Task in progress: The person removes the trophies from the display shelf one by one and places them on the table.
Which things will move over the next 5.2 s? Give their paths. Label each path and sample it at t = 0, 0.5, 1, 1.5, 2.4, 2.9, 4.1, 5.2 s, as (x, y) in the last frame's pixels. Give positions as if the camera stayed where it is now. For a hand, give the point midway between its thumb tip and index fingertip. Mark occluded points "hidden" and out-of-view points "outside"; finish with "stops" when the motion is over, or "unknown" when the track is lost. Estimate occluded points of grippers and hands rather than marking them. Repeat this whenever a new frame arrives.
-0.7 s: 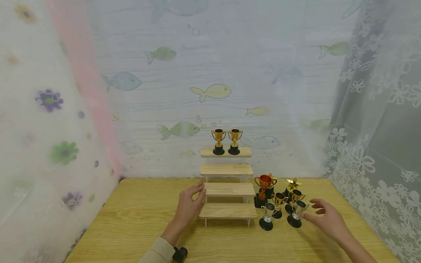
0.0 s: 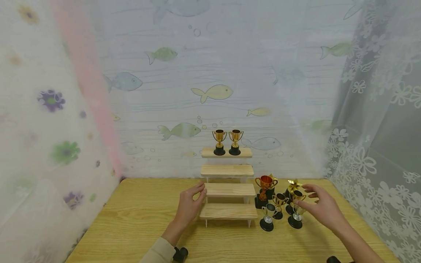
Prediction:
right hand: (296, 193) (285, 184) (267, 175) (254, 167) (240, 152) (236, 148) (233, 148) (239, 153)

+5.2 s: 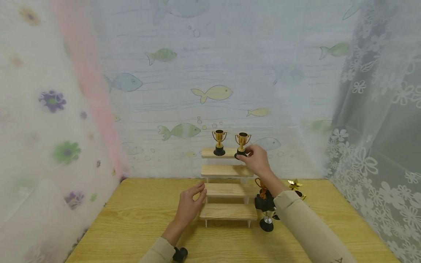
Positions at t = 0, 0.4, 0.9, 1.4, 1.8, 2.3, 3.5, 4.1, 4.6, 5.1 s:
small gold trophy cup with black base: (241, 145) (248, 151) (258, 158) (265, 165) (270, 172) (280, 181) (293, 211) (289, 222) (287, 225) (288, 228)
right hand: (239, 153) (244, 159) (254, 166) (261, 173) (267, 178) (275, 189) (288, 219) (283, 230) (283, 231) (298, 210)

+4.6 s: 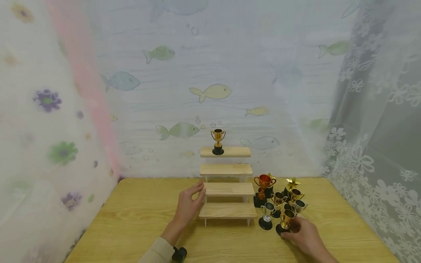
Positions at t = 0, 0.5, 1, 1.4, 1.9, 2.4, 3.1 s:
right hand: (281, 228) (296, 208) (269, 173) (254, 162) (236, 155) (224, 151) (215, 150)

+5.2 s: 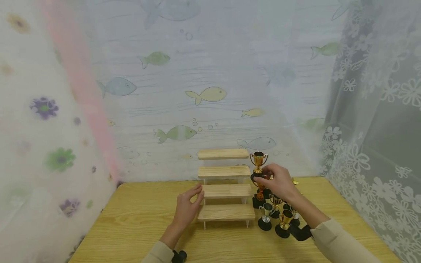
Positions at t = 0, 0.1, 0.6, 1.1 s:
small gold trophy cup with black base: (258, 167) (259, 168) (267, 179) (265, 193)
right hand: (255, 176) (256, 177) (262, 188) (261, 200)

